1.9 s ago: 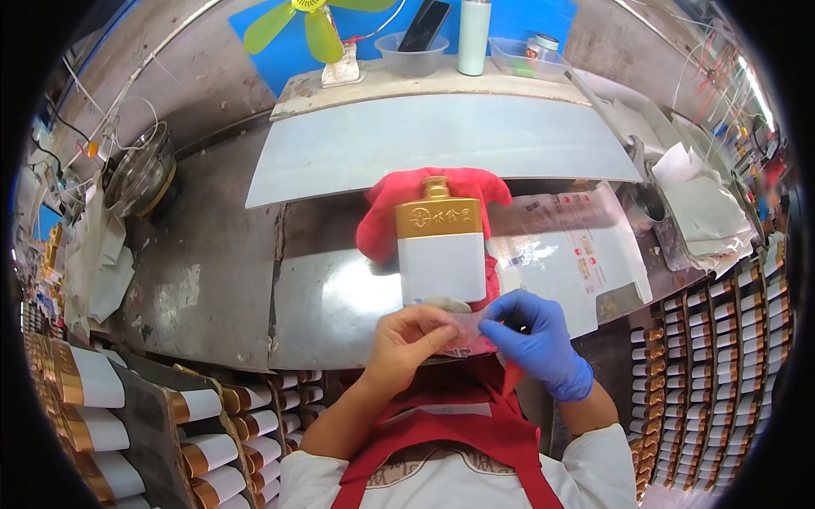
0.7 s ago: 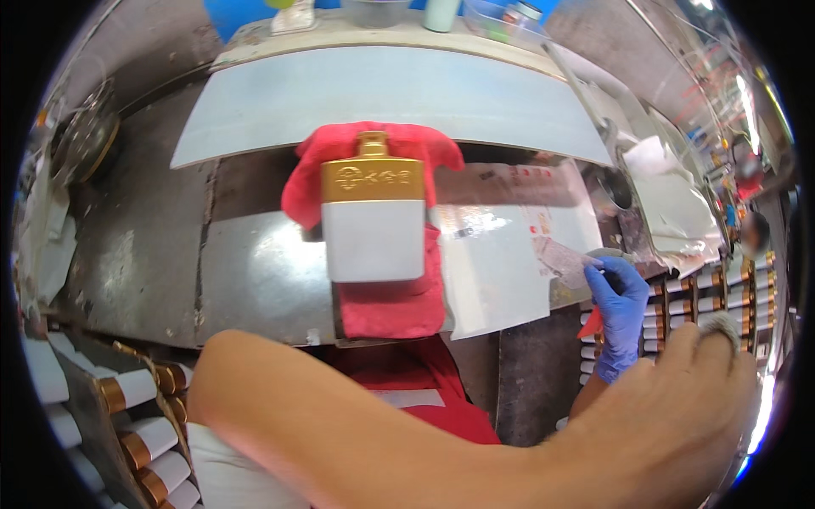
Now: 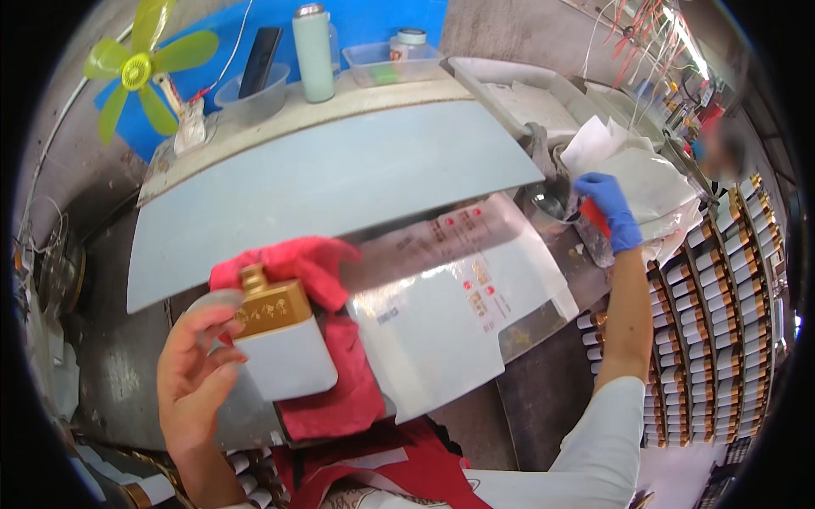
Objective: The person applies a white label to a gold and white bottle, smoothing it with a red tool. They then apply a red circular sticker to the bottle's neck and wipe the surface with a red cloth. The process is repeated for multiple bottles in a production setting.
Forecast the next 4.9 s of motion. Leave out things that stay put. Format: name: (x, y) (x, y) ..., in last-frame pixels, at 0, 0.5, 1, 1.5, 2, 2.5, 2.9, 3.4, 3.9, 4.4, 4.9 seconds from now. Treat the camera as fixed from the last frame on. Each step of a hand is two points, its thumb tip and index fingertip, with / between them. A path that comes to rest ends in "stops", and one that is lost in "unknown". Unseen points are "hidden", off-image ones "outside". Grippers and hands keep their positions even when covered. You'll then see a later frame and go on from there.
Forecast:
label with text and barcode: hidden hidden (357, 353) (292, 362) (296, 364) (296, 363) (291, 360) (301, 358) (297, 361) stops
red squeegee card: (595, 216) (581, 209) (444, 391) (354, 380) (350, 393) (349, 393) (376, 381) (354, 384) (352, 383) (355, 382) (355, 391)
left hand: (231, 374)/(224, 309) (201, 377)/(189, 339) (227, 376)/(208, 346) (285, 364)/(237, 319) (274, 361)/(238, 323) (271, 359)/(240, 322) (243, 358)/(244, 323) (270, 360)/(248, 324) (259, 352)/(236, 315) stops
right hand: (576, 184)/(574, 185) (570, 183)/(573, 177) (381, 352)/(389, 341) (323, 338)/(329, 315) (311, 358)/(329, 318) (311, 356)/(328, 318) (344, 335)/(345, 311) (318, 349)/(337, 306) (313, 345)/(335, 308) (315, 346)/(331, 310) (313, 356)/(327, 317)

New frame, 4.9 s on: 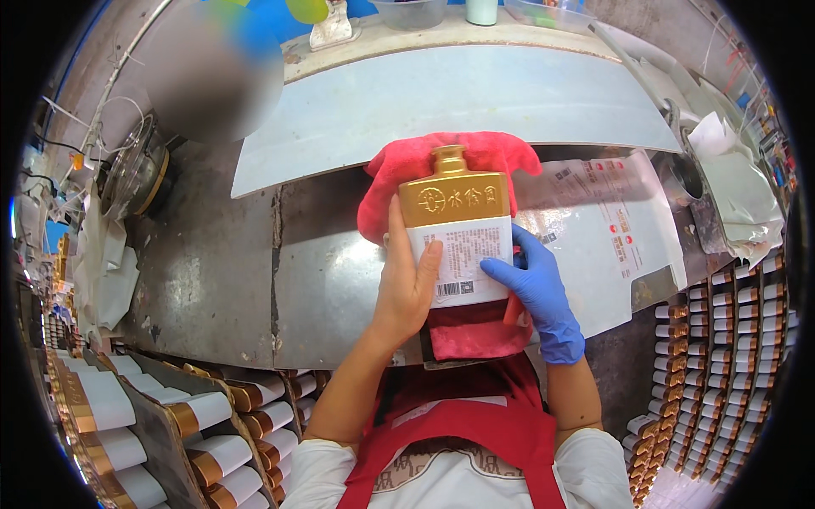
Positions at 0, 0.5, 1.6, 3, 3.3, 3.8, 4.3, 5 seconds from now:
red squeegee card: (513, 309) (561, 268) (496, 324) (549, 294) (531, 311) (520, 310) (526, 309) (537, 304)
left hand: (434, 243)/(397, 199) (430, 260)/(398, 205) (427, 275)/(386, 217) (483, 270)/(405, 192) (465, 271)/(403, 207) (466, 291)/(414, 224) (462, 294)/(417, 227) (477, 305)/(447, 245)
right hand: (483, 262)/(495, 225) (588, 240)/(566, 234) (514, 340)/(505, 340) (551, 293)/(566, 262) (528, 311)/(546, 282) (518, 312)/(535, 287) (517, 312)/(534, 290) (543, 297)/(557, 275)

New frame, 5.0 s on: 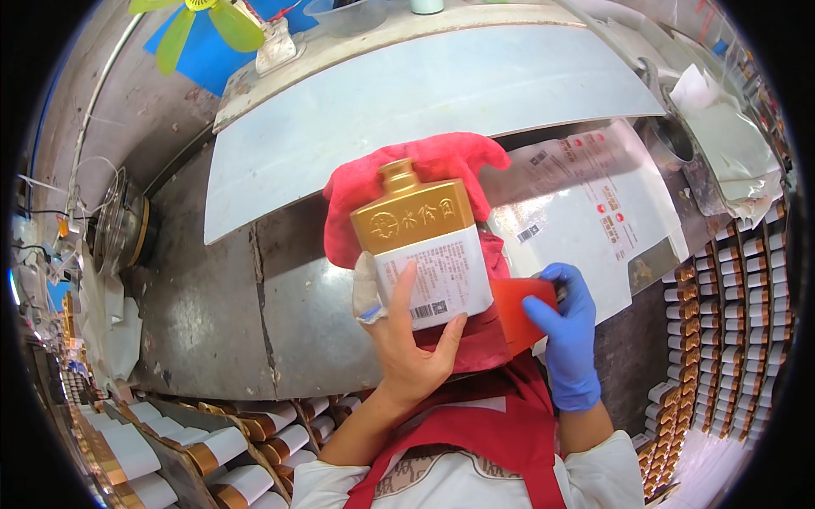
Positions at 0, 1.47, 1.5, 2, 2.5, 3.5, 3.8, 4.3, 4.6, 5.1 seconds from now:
red squeegee card: (521, 310) (501, 326) (495, 326) (498, 328) (460, 255) (476, 324) (419, 276) (421, 362) (429, 339) (444, 289)
left hand: (457, 320)/(411, 267) (443, 308)/(420, 257) (445, 306)/(419, 253) (461, 302)/(412, 235) (458, 314)/(392, 240) (416, 347)/(421, 327) (400, 353)/(399, 339) (386, 338)/(357, 305) (401, 333)/(372, 291) (449, 321)/(395, 270)
right hand: (526, 303)/(540, 276) (500, 323)/(512, 299) (499, 324)/(510, 299) (497, 320)/(506, 291) (483, 299)/(466, 286) (478, 322)/(470, 307) (439, 305)/(419, 299) (448, 381)/(419, 377) (421, 335)/(399, 319) (472, 293)/(460, 284)

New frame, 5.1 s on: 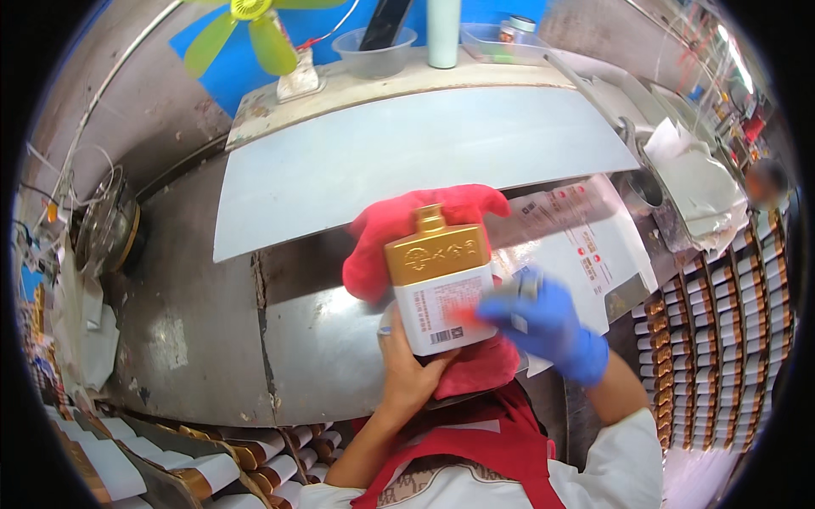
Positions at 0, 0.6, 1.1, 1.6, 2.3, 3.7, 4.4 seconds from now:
gold and white bottle: (443, 282) (467, 280) (457, 277) (443, 287) (440, 286) (443, 284) (446, 281)
red squeegee card: (466, 316) (539, 318) (521, 331) (569, 324) (599, 215) hidden (516, 344)
left hand: (456, 349)/(409, 301) (460, 351)/(462, 322) (426, 349)/(424, 310) (408, 349)/(412, 314) (411, 355)/(413, 318) (459, 367)/(380, 285) (438, 303)/(382, 268)
right hand: (487, 319)/(482, 310) (545, 303)/(539, 292) (496, 334)/(499, 285) (555, 289)/(544, 266) (585, 191)/(581, 174) (523, 308)/(519, 307) (477, 314)/(493, 262)

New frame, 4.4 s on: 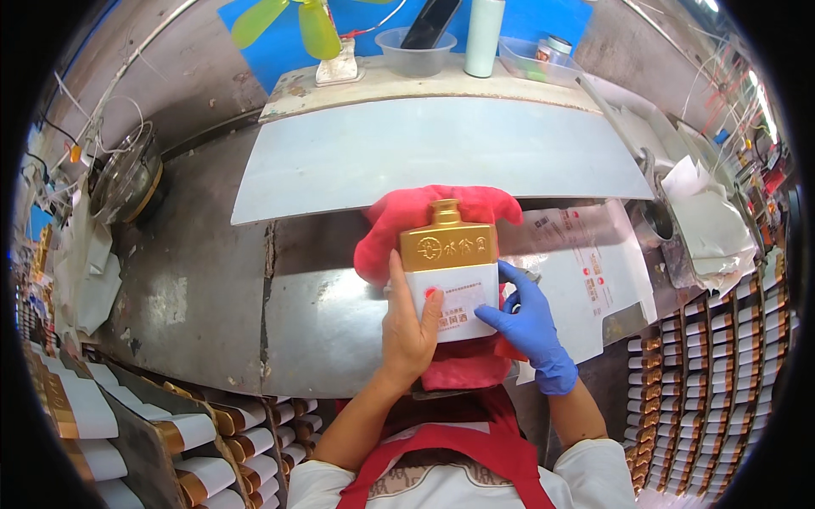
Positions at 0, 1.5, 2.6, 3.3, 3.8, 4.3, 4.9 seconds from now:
red squeegee card: (509, 347) (498, 350) (531, 324) (518, 306) (523, 342) (508, 337) (506, 336)
left hand: (440, 294)/(392, 254) (426, 326)/(399, 271) (428, 318)/(397, 268) (439, 331)/(392, 264) (427, 288)/(395, 244) (428, 289)/(395, 246) (436, 286)/(393, 241)
right hand: (476, 312)/(499, 265) (474, 313)/(494, 271) (549, 265)/(524, 266) (523, 324)/(531, 283) (497, 304)/(506, 300) (480, 304)/(497, 297) (478, 305)/(498, 295)

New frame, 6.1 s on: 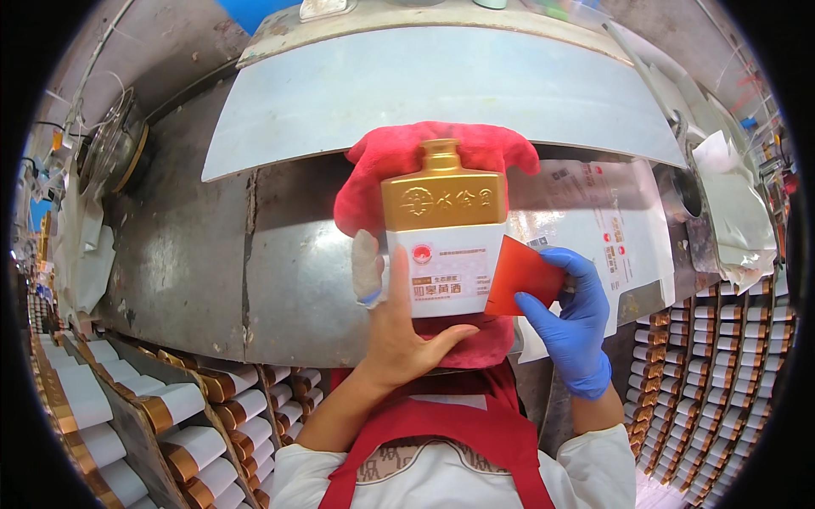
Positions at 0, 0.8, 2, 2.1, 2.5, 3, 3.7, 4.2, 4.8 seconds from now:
label with red round logo: (448, 271) (439, 271) (449, 273) (434, 270) (446, 273) (433, 278) stops
red squeegee card: (522, 276) (476, 273) (528, 277) (461, 288) (493, 272) (438, 263) (446, 226) (576, 278) (632, 303)
left hand: (470, 332)/(393, 243) (444, 321)/(371, 247) (422, 295)/(369, 226) (421, 289)/(374, 225) (413, 293)/(374, 227) (365, 316)/(345, 245) (402, 364)/(388, 337) (371, 335)/(352, 295) (373, 321)/(343, 273)
right hand: (521, 303)/(543, 253) (477, 300)/(491, 253) (528, 279)/(553, 243) (455, 296)/(476, 258) (477, 269)/(489, 243) (464, 301)/(449, 292) (453, 254)/(452, 212) (514, 360)/(512, 340) (638, 274)/(651, 269)

